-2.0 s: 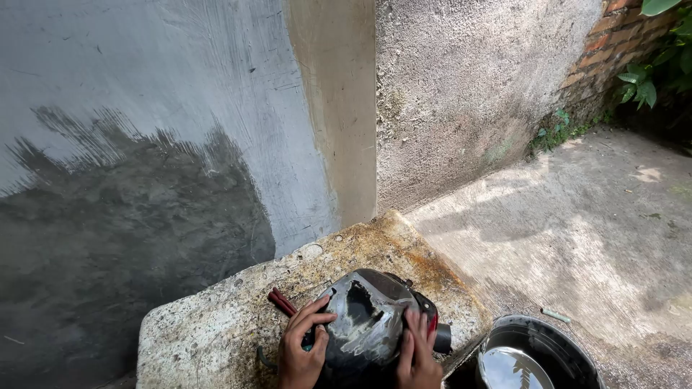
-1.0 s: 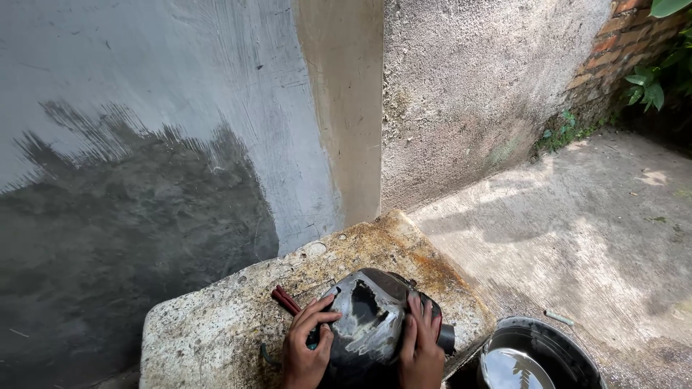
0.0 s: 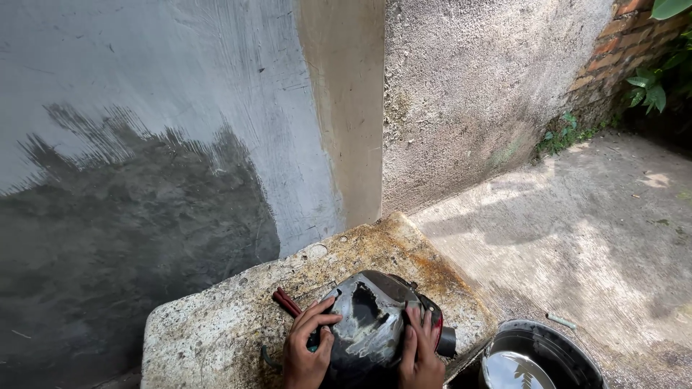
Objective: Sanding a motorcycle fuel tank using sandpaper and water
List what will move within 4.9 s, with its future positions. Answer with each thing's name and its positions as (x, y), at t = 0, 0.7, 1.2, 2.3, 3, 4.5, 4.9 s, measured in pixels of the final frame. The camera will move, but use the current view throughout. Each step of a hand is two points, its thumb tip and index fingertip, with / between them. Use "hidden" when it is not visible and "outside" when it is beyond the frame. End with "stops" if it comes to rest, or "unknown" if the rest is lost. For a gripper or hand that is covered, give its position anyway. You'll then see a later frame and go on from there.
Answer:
folded reddish-brown sandpaper: (412, 309) (413, 293) (417, 293) (422, 325) (424, 322) (429, 326) hidden
right hand: (408, 334)/(408, 313) (412, 318)/(411, 294) (415, 314)/(416, 290) (417, 349)/(419, 329) (420, 345)/(422, 325) (424, 346)/(424, 330) (415, 358)/(420, 339)

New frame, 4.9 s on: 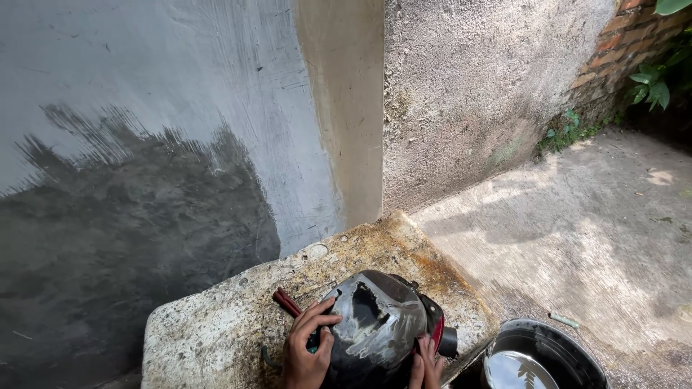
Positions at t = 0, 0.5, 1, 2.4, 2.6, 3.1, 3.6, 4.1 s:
right hand: (416, 355)/(421, 336) (412, 350)/(417, 328) (414, 348)/(419, 326) (415, 345)/(419, 326) (425, 328)/(426, 310) stops

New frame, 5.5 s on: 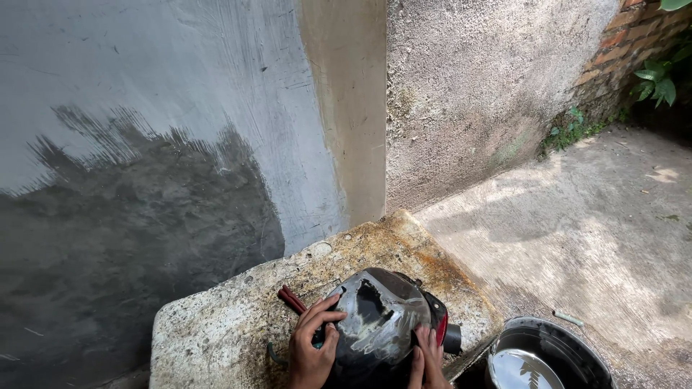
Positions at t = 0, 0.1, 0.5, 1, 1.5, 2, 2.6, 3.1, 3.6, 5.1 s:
folded reddish-brown sandpaper: (424, 301) (424, 301) hidden hidden hidden hidden (416, 289) (415, 290) (414, 291) (418, 307)
right hand: (414, 347)/(417, 325) (421, 329)/(424, 307) (410, 346)/(413, 323) (409, 343)/(411, 322) (410, 343)/(411, 321) (414, 340)/(412, 320) (412, 318)/(414, 295) (410, 317)/(413, 294) (409, 318)/(412, 294) (414, 333)/(415, 310)

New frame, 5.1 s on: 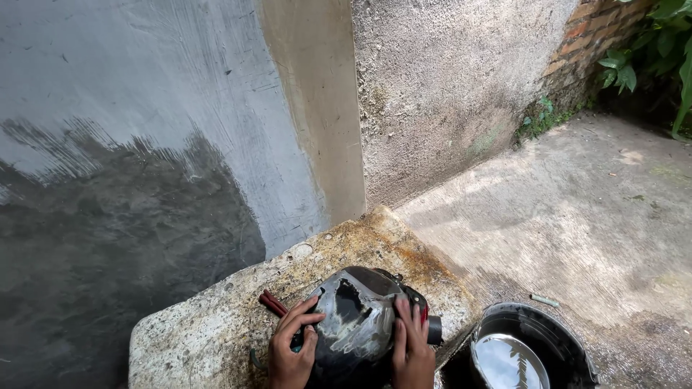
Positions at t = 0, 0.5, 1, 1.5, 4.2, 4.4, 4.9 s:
folded reddish-brown sandpaper: (399, 303) (398, 291) (406, 298) (408, 296) (500, 327) (472, 305) (357, 299)
left hand: (312, 336)/(324, 324) (310, 337)/(323, 324) (311, 336)/(323, 325) (310, 337)/(323, 324) (258, 385)/(270, 378) (273, 373)/(289, 361) (285, 345)/(297, 335)
right hand: (397, 328)/(397, 306) (396, 315)/(395, 295) (403, 320)/(404, 300) (404, 320)/(406, 301) (509, 329)/(491, 321) (482, 299)/(463, 297) (360, 323)/(352, 299)

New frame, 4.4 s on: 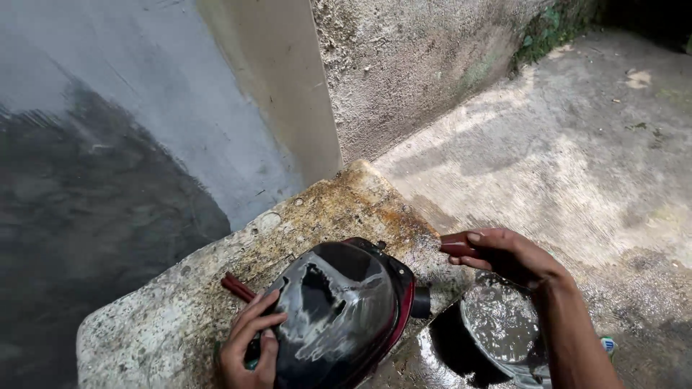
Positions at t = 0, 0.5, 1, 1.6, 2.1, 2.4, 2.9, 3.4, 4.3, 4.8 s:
folded reddish-brown sandpaper: (458, 249) (345, 257) (356, 227) (371, 245) (527, 357) (534, 365) (378, 278) (307, 294) (363, 242) hidden
left hand: (272, 340)/(286, 326) (281, 313)/(291, 302) (276, 310)/(288, 295) (275, 320)/(286, 313) (288, 339)/(304, 333) (287, 350)/(302, 341) (280, 330)/(293, 316) (268, 341)/(282, 323) (259, 349)/(274, 328) (273, 307)/(287, 293)
right hand: (467, 241)/(449, 243) (351, 279)/(340, 258) (363, 239)/(353, 224) (376, 264)/(371, 239) (537, 354)/(526, 352) (549, 357)/(536, 351) (393, 269)/(380, 282) (317, 308)/(312, 280) (368, 257)/(369, 248) (520, 274)/(514, 275)

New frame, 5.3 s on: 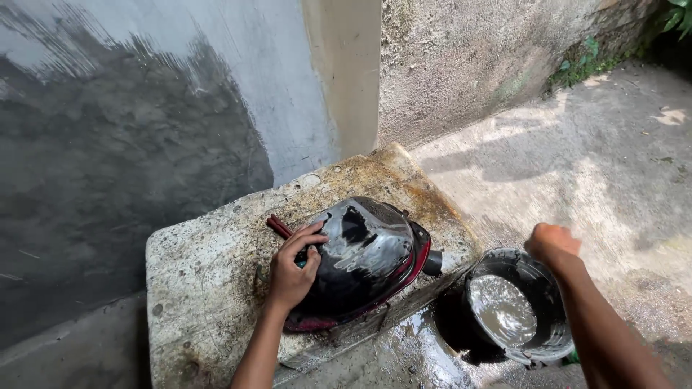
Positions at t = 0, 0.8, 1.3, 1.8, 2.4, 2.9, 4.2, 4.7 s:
folded reddish-brown sandpaper: hidden (399, 261) (397, 278) (394, 279) (402, 271) (394, 277) (406, 275) (398, 272)
left hand: (316, 256)/(328, 247) (303, 291)/(309, 284) (302, 301)/(308, 294) (300, 302)/(306, 295) (301, 297)/(309, 292) stops
right hand: (537, 251)/(541, 258) (390, 289)/(394, 259) (391, 302)/(394, 274) (387, 304)/(395, 275) (393, 291)/(398, 267) (387, 299)/(392, 273) (397, 296)/(399, 271) (390, 298)/(392, 273)

